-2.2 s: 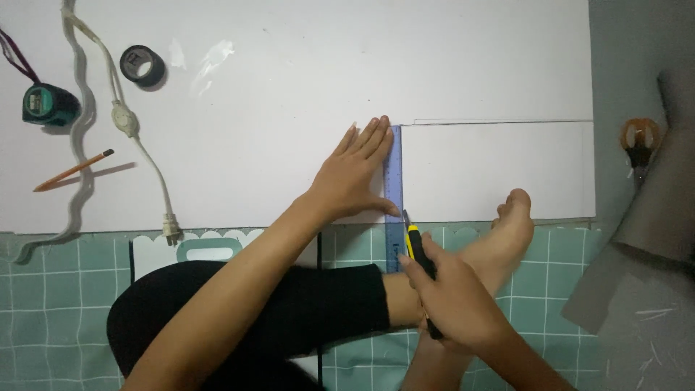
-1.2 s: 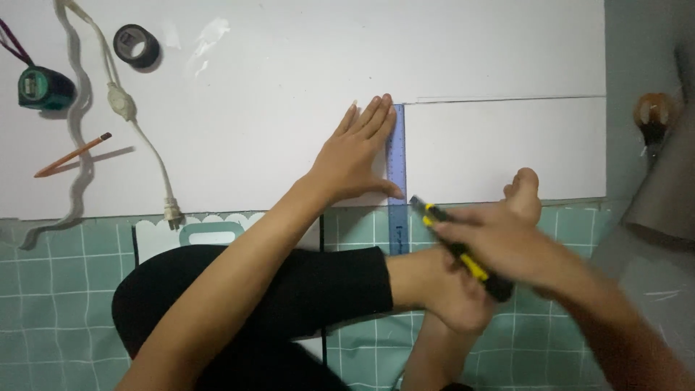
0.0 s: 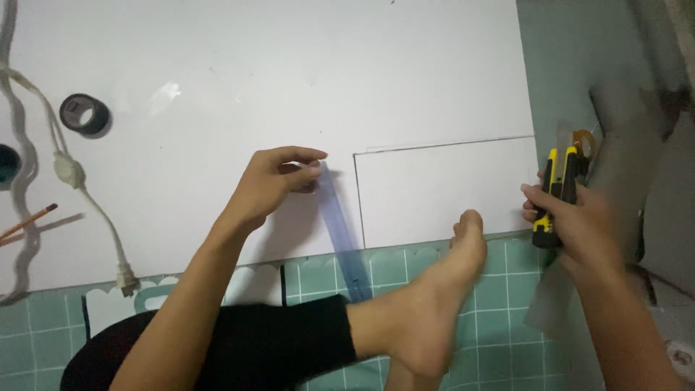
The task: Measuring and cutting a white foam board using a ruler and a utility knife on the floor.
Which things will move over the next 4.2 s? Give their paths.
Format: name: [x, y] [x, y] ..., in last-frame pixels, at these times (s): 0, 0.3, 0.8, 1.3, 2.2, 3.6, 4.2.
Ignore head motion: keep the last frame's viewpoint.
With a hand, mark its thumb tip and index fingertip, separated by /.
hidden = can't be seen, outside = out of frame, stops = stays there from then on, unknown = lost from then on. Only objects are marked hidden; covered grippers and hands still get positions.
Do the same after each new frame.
translucent blue ruler: [342, 234] [342, 213] [346, 116] [404, 122] [458, 171] [455, 169] [453, 169]
yellow and black utility knife: [555, 187] [566, 186] [564, 186] [574, 192] [583, 181] [579, 175] [575, 175]
left hand: [315, 172]/[324, 158] [277, 143]/[287, 129] [250, 148]/[247, 131] [319, 169]/[308, 153] [392, 228]/[383, 188] [399, 233]/[378, 186] [398, 232]/[377, 186]
right hand: [530, 191]/[540, 179] [541, 186]/[543, 183] [543, 184]/[548, 175] [568, 178]/[561, 181] [567, 170]/[563, 177] [568, 164]/[560, 170] [563, 164]/[555, 175]

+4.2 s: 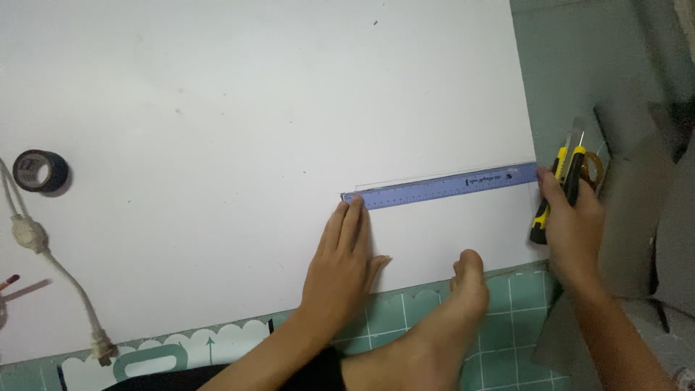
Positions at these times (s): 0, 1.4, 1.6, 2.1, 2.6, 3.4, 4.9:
translucent blue ruler: [440, 187] [437, 186] [436, 186] [421, 191] [432, 181] [430, 182] [413, 188]
yellow and black utility knife: [559, 187] [551, 183] [550, 182] [423, 183] [397, 189] [397, 182] [413, 178]
right hand: [547, 177]/[540, 186] [537, 176]/[535, 189] [538, 176]/[535, 181] [440, 199]/[420, 172] [413, 197]/[388, 177] [422, 188]/[393, 177] [433, 184]/[407, 170]

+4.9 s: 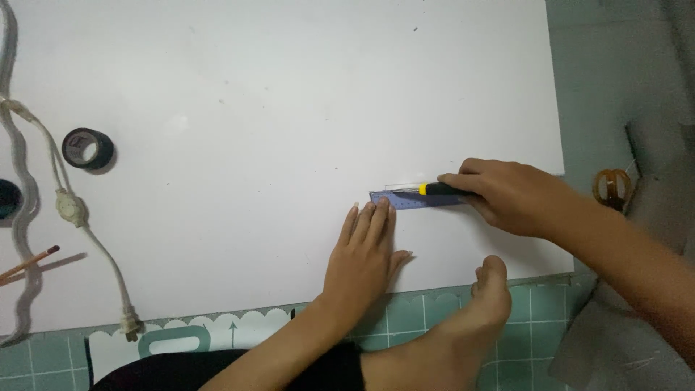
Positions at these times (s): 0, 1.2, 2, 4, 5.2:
translucent blue ruler: [451, 199] [469, 196] [477, 196] [485, 195] [481, 199]
yellow and black utility knife: [451, 189] [526, 186] [623, 180] hidden [600, 257]
left hand: [412, 253]/[388, 207] [414, 253]/[389, 206] [417, 254]/[393, 207] [425, 249]/[403, 208] [385, 197]/[397, 177]
right hand: [471, 198]/[445, 181] [545, 197]/[523, 180] [652, 195]/[622, 179] unknown

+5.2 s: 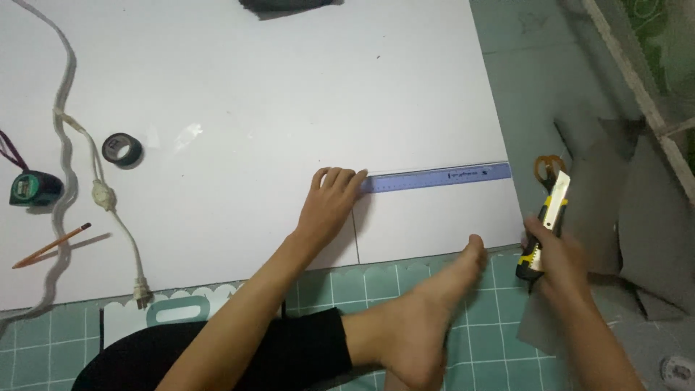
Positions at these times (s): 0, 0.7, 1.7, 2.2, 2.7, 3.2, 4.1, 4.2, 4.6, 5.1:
translucent blue ruler: [430, 178] [411, 161] [316, 102] stops
yellow and black utility knife: [546, 226] [532, 230] [525, 218] [531, 220] [548, 202] [578, 148] [567, 167] [567, 187] stops
rectangular white foam board section: [435, 212] [435, 212] [435, 212] [424, 204] [430, 199] [439, 173] [439, 175] [443, 186] stops
left hand: [353, 191]/[361, 171] [318, 156]/[325, 146] [368, 251]/[359, 213] [366, 241]/[353, 213] [370, 238]/[349, 217] [369, 189]/[350, 191] [365, 189]/[359, 181] [369, 203]/[362, 193] [368, 193]/[345, 182] [374, 205]/[355, 196]
right hand: [533, 222]/[531, 230] [520, 226]/[517, 234] [510, 218]/[516, 228] [513, 217]/[520, 229] [530, 201]/[530, 210] [559, 151]/[557, 162] [541, 165]/[547, 164] [538, 182]/[542, 182] [536, 177]/[542, 175] [541, 184]/[547, 186]

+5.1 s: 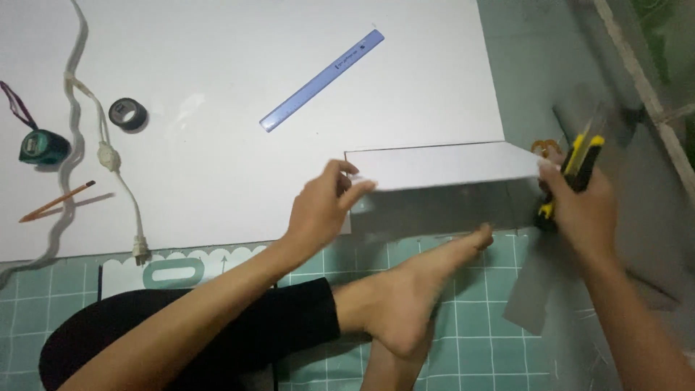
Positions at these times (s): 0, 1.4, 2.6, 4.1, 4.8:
yellow and black utility knife: [574, 168] [570, 189] [535, 174] [522, 155] [534, 183]
rectangular white foam board section: [441, 165] [442, 173] [426, 181] stops
left hand: [372, 184]/[353, 175] [377, 208]/[368, 175] [372, 233]/[367, 191] [350, 201]/[330, 146] [297, 156]/[278, 127]
right hand: [547, 169]/[554, 171] [542, 185]/[556, 194] [515, 178]/[527, 185] [503, 157]/[514, 145] [516, 170]/[516, 166]

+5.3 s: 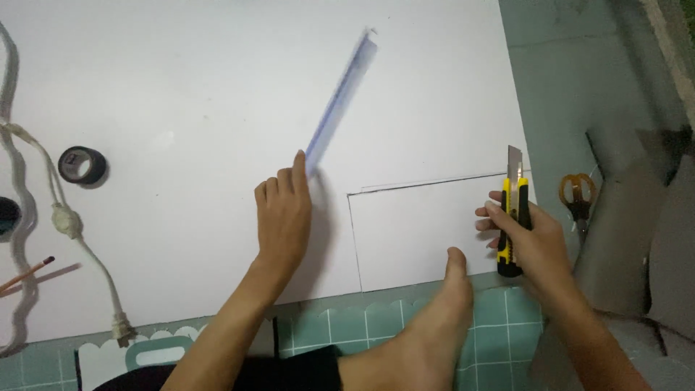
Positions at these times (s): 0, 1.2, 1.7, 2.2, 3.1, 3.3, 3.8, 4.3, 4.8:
translucent blue ruler: [336, 102] [444, 205] [436, 201] [437, 200] [435, 200] [434, 201] [434, 198] [431, 198] [422, 194]
yellow and black utility knife: [514, 212] [548, 216] [548, 220] [552, 220] [547, 214] [548, 216] [545, 215] [535, 169] [508, 134]
left hand: [297, 186]/[296, 153] [379, 257]/[378, 223] [394, 259]/[370, 217] [395, 262]/[368, 219] [373, 244]/[368, 215] [375, 247]/[368, 215] [373, 245]/[367, 212] [381, 253]/[368, 215] [378, 251]/[365, 217]
right hand: [493, 210]/[493, 199] [529, 206]/[533, 199] [527, 211]/[531, 200] [534, 207]/[536, 197] [526, 205]/[531, 195] [524, 206]/[529, 196] [522, 207]/[528, 198] [520, 190]/[529, 185] [508, 159]/[526, 157]

